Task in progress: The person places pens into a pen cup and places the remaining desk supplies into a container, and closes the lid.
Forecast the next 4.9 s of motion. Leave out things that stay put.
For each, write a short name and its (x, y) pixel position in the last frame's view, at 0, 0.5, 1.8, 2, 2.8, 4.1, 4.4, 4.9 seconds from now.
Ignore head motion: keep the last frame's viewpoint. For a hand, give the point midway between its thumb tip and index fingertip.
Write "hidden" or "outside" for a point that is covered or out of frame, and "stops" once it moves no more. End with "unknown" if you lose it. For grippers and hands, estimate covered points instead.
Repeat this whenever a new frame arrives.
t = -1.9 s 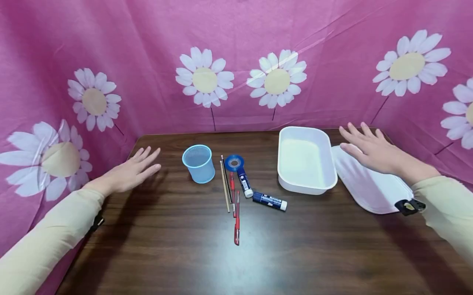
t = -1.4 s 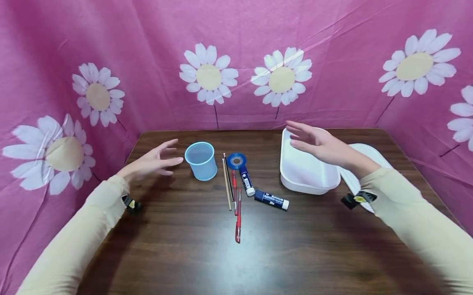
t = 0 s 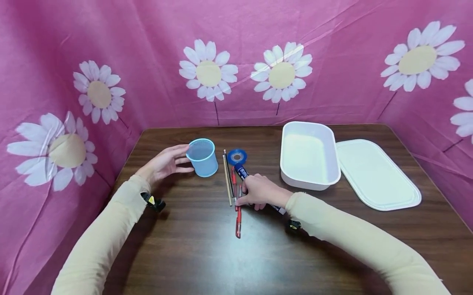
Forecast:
red pen with clear barrel: (239, 211) (251, 209) (233, 169) (224, 158) (204, 139) (200, 154) stops
right hand: (245, 203) (250, 204) (231, 154) (223, 139) (211, 126) (200, 143) stops

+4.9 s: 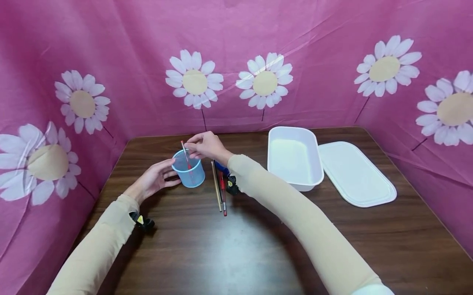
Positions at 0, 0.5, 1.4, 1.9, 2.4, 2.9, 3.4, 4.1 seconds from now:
red pen with clear barrel: (223, 193) (223, 193) (223, 193) (226, 193) (226, 193) (224, 199) (220, 191) (214, 172)
right hand: (187, 145) (193, 143) (226, 198) (230, 201) (229, 202) (226, 205) (217, 196) (212, 166)

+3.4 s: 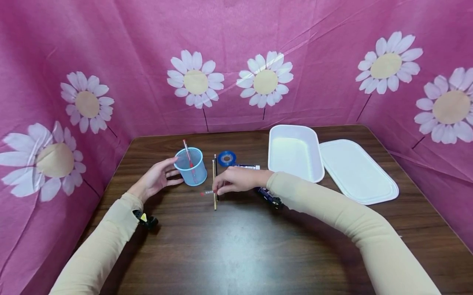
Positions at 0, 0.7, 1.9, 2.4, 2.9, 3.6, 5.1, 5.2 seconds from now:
red pen with clear barrel: (221, 190) (215, 172) (197, 147) (195, 153) (194, 154) (192, 160) stops
right hand: (219, 195) (213, 166) (196, 140) (193, 144) (192, 139) (191, 142) (214, 163) (214, 167)

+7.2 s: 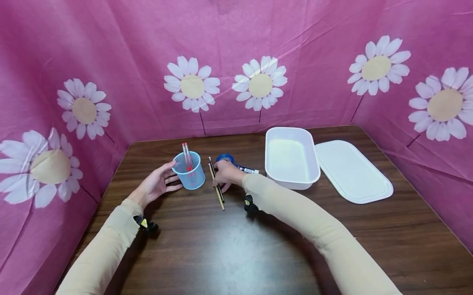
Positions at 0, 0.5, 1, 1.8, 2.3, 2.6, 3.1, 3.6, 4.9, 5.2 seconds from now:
black pencil: (217, 179) (214, 166) (205, 153) (197, 140) (192, 134) (195, 134) (195, 133) (194, 142) (190, 154) (188, 157)
right hand: (217, 177) (213, 163) (205, 153) (198, 144) (193, 138) (194, 134) (194, 129) (193, 136) (194, 147) (195, 148)

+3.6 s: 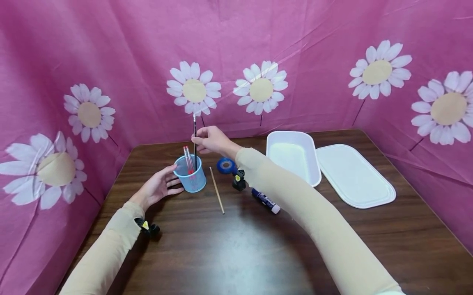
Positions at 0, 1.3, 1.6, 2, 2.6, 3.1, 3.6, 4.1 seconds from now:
black pencil: (195, 145) (191, 157) stops
right hand: (194, 139) (195, 150) (196, 151) (204, 156) (212, 178) stops

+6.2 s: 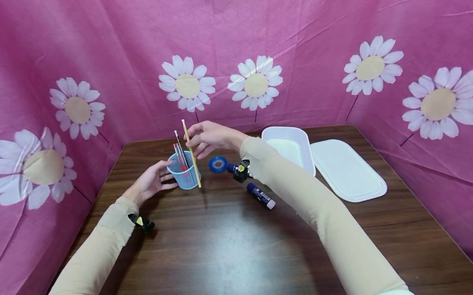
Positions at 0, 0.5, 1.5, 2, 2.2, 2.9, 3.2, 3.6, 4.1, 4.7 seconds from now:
yellow pencil: (191, 154) (188, 138) (187, 150) (187, 154) stops
left hand: (175, 164) (175, 164) (175, 163) (175, 163) (175, 163) (175, 162) (169, 151) (176, 141) (217, 160) (234, 168)
right hand: (188, 142) (188, 126) (185, 144) (186, 147) (187, 146) (186, 145) (190, 136) (224, 120) (290, 135) (313, 159)

